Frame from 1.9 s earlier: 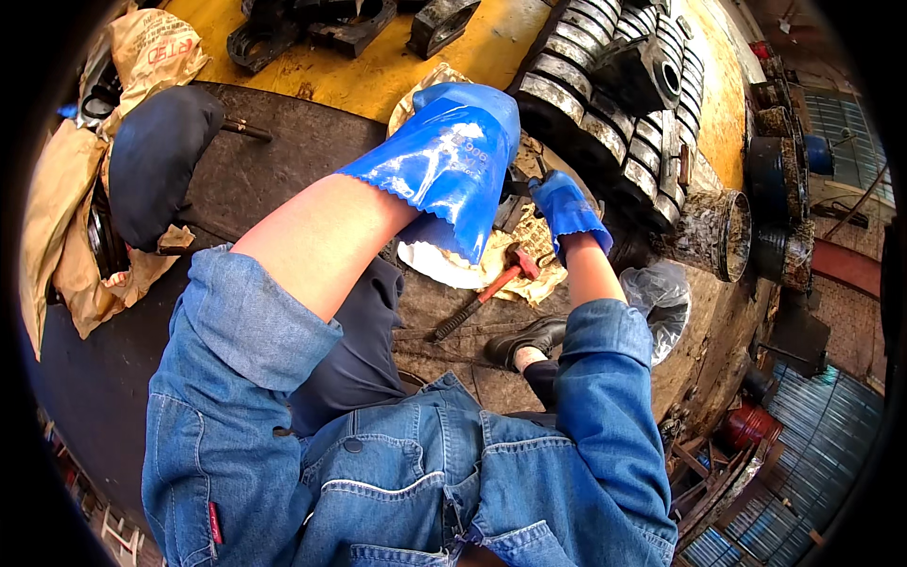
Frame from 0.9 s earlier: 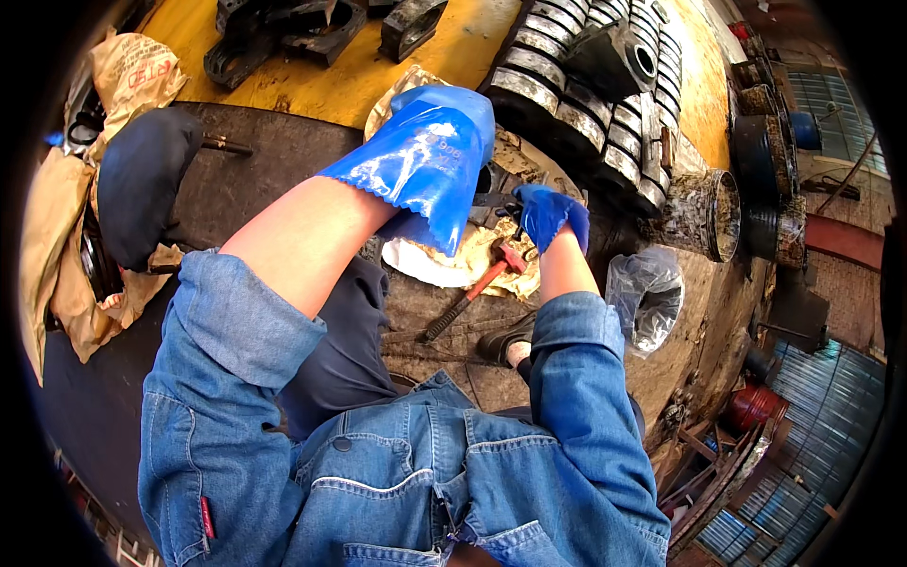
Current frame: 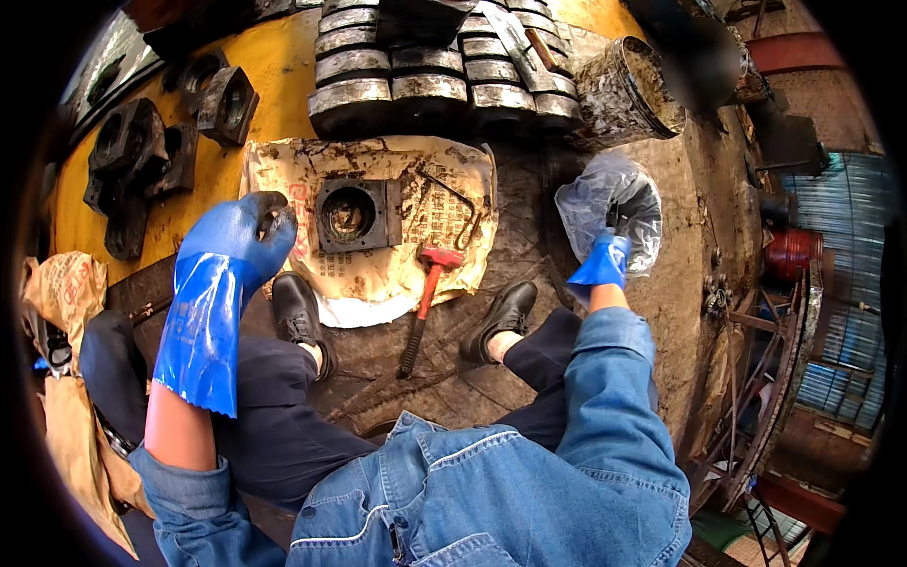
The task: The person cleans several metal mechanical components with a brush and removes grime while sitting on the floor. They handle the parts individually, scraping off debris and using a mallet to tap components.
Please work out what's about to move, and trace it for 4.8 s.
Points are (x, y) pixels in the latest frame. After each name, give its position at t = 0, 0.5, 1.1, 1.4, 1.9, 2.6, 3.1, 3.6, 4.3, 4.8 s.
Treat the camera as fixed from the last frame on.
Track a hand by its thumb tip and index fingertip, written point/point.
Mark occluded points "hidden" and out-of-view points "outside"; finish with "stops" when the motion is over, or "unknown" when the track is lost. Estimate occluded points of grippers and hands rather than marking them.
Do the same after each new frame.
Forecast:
flat metal scraper with cross handle: (612, 220) (526, 214) (379, 216) (349, 170) (341, 198) (333, 237) (336, 174) (341, 181) (347, 192) (343, 201)
dark square metal bearing housing: (357, 214) (357, 214) (352, 212) (345, 216) (343, 221) (341, 213) (344, 217) (341, 226) (340, 217) (336, 225)
left hand: (270, 227)/(255, 210) (284, 213)/(269, 199) (255, 216)/(243, 207) (247, 216)/(235, 210) (254, 216)/(239, 209) (261, 219)/(246, 208) (260, 213)/(245, 205) (261, 216)/(247, 208) (268, 210)/(253, 204) (272, 209)/(256, 201)
right hand: (592, 222)/(596, 224) (541, 233)/(550, 233) (394, 219)/(393, 216) (359, 192)/(360, 188) (337, 205)/(335, 203) (359, 229)/(354, 224) (358, 208)/(354, 199) (326, 207)/(326, 201) (354, 207)/(358, 201) (346, 223)/(346, 211)

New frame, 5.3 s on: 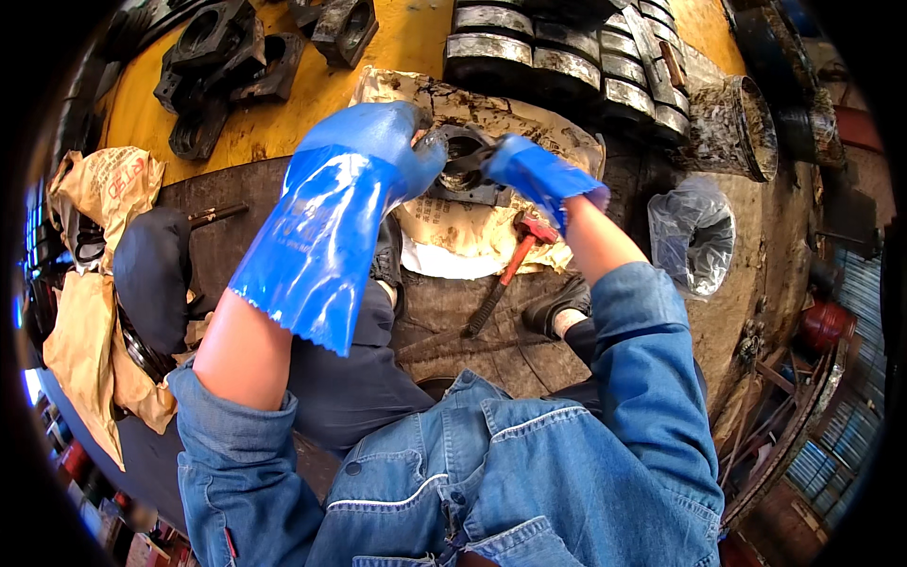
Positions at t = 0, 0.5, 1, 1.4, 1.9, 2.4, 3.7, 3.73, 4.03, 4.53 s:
flat metal scraper with cross handle: (472, 162) (494, 165) (471, 192) (476, 189) (711, 252) (656, 215) hidden hidden (464, 182) (637, 174)
dark square metal bearing housing: (462, 164) (468, 167) (468, 167) (468, 167) (468, 167) (468, 167) (444, 181) (445, 182) (454, 180) (468, 177)
left hand: (438, 143)/(412, 125) (440, 164)/(433, 132) (464, 167)/(453, 140) (431, 154)/(403, 137) (437, 155)/(410, 136) (443, 153)/(408, 136) (417, 153)/(402, 138) (418, 153)/(404, 138) (422, 150)/(404, 134) (446, 141)/(427, 122)
right hand: (482, 163)/(491, 164) (522, 163)/(527, 157) (501, 214)/(505, 224) (496, 202)/(497, 212) (698, 254)/(686, 257) (646, 228)/(641, 234) (470, 166)/(465, 162) (472, 169)/(466, 165) (486, 177)/(477, 172) (666, 187)/(664, 185)

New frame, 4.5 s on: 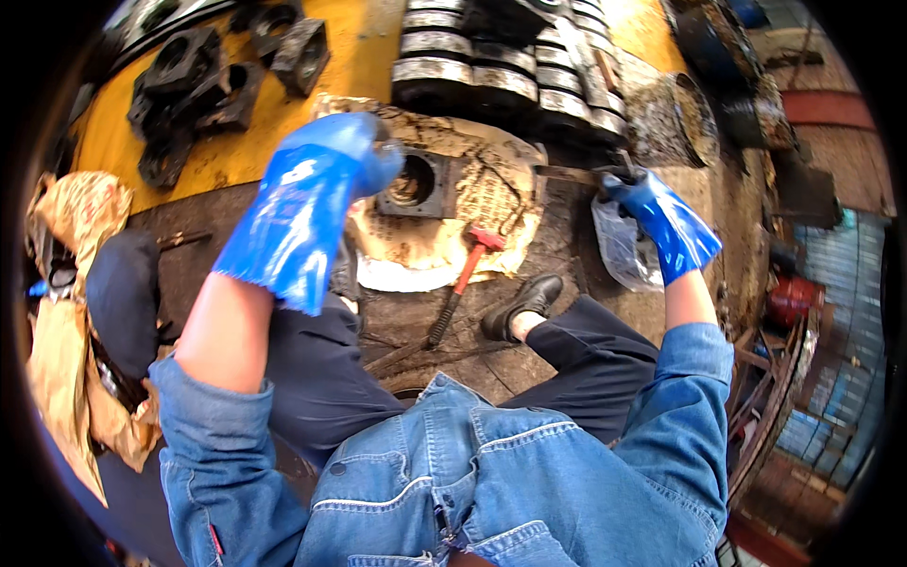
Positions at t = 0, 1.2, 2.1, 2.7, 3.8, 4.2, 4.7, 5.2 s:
flat metal scraper with cross handle: (578, 174) (441, 196) (441, 173) (425, 210) (430, 220) (547, 178) (650, 253) (560, 208)
left hand: (395, 150)/(378, 136) (375, 152)/(353, 141) (386, 157)/(362, 150) (376, 164)/(368, 151) (398, 164)/(373, 150) (406, 156)/(379, 141) (402, 162)/(379, 149) (392, 151)/(377, 136)
right hand: (607, 182)/(606, 182) (493, 220)/(475, 200) (458, 182)/(457, 178) (429, 190)/(435, 187) (464, 208)/(451, 211) (579, 202)/(591, 217) (644, 265)/(638, 267) (563, 222)/(555, 232)

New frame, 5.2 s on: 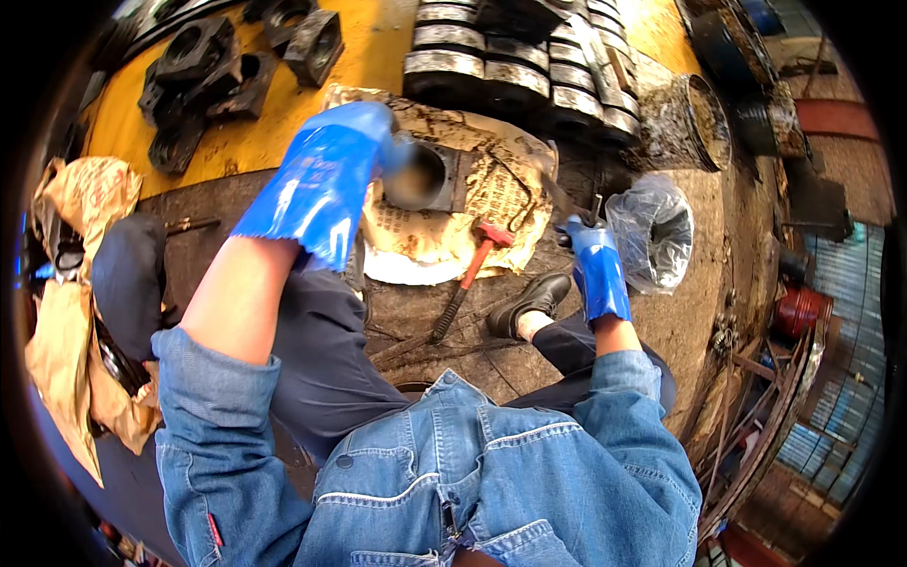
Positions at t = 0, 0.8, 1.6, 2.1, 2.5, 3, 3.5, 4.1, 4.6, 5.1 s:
flat metal scraper with cross handle: (563, 203) (436, 132) (444, 157) (421, 206) (461, 144) (472, 173) (519, 173) (514, 192) (510, 206) (489, 215)
dark square metal bearing housing: (422, 176) (416, 182) (430, 185) (421, 190) (446, 182) (451, 179) (432, 183) (422, 177) stops
left hand: (394, 142)/(379, 127) (379, 151)/(360, 139) (391, 149)/(370, 140) (387, 148)/(367, 138) (390, 147)/(375, 145) (397, 141)/(378, 138) (396, 148)/(384, 135) (422, 158)/(401, 150) (414, 125)/(394, 117) (375, 163)/(369, 162)
right hand: (566, 216)/(558, 226) (434, 162)/(436, 160) (456, 162)/(452, 158) (450, 200)/(446, 200) (461, 164)/(469, 160) (482, 171)/(480, 172) (554, 182)/(549, 186) (598, 267)/(612, 262) (511, 237)/(513, 227) (455, 260)/(470, 244)

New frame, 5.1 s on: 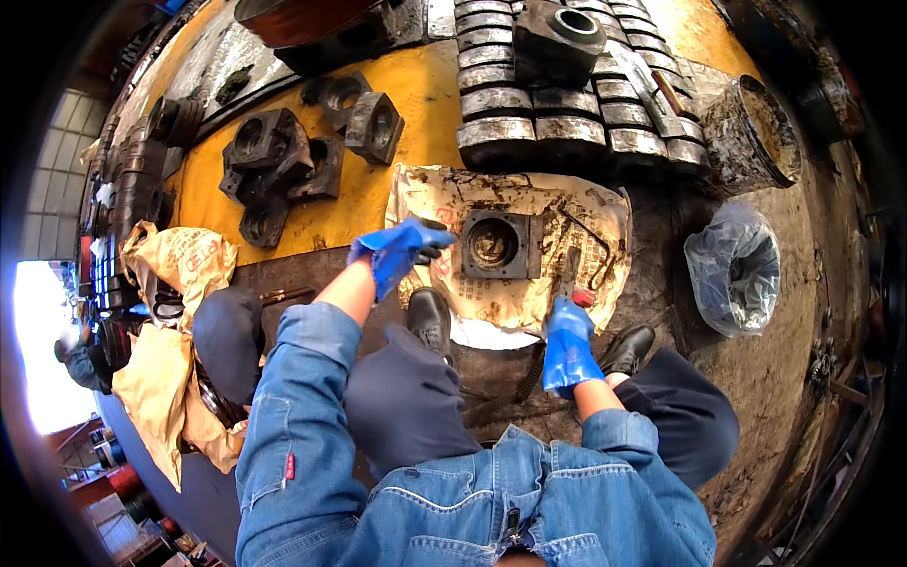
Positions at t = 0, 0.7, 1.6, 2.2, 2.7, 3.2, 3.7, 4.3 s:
dark square metal bearing housing: (500, 245) (498, 240) (432, 242) (289, 221) (269, 219) (279, 221) stops
left hand: (447, 239)/(444, 235) (482, 236)/(488, 244) (396, 216)/(420, 229) (256, 216)/(257, 225) (304, 191)/(313, 194) (472, 222)/(463, 205) (418, 212)/(398, 199) (495, 137)/(485, 115)
right hand: (540, 321)/(555, 303) (491, 266)/(502, 249) (422, 236)/(435, 232) (363, 239)/(367, 228) (519, 305)/(508, 293) (526, 327)/(513, 321) (550, 299)/(539, 294) (520, 167)/(511, 169)

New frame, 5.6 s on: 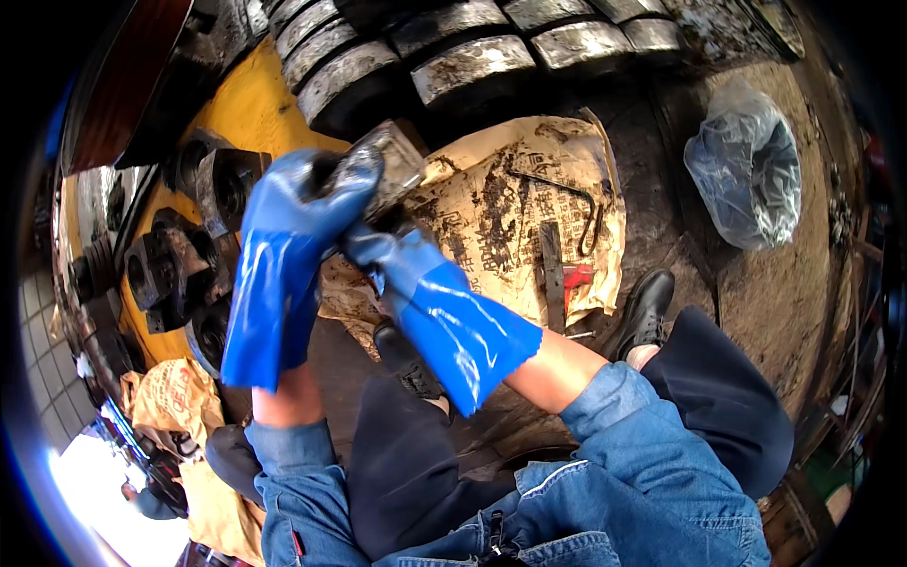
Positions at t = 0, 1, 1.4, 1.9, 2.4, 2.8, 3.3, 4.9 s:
grimy rounded metal bearing housing: (377, 173) (459, 245) (448, 241) stops
grease-stained brown paper sheet: (489, 234) (489, 234) (489, 234) (489, 234) (488, 267) (471, 267) (446, 270) (446, 270)
left hand: (368, 172)/(350, 173) (454, 234)/(434, 231) (339, 232)/(332, 225) (335, 243)/(296, 245) (337, 227)/(336, 229) (330, 188)/(319, 191) (294, 187)/(281, 182) (345, 193)/(346, 192)
right hand: (360, 261)/(351, 240) (439, 285)/(428, 271) (483, 282)/(484, 262) (463, 172)/(446, 129) (472, 159)/(461, 148) (478, 150)/(473, 131) (514, 156)/(518, 157) (439, 191)/(427, 187)

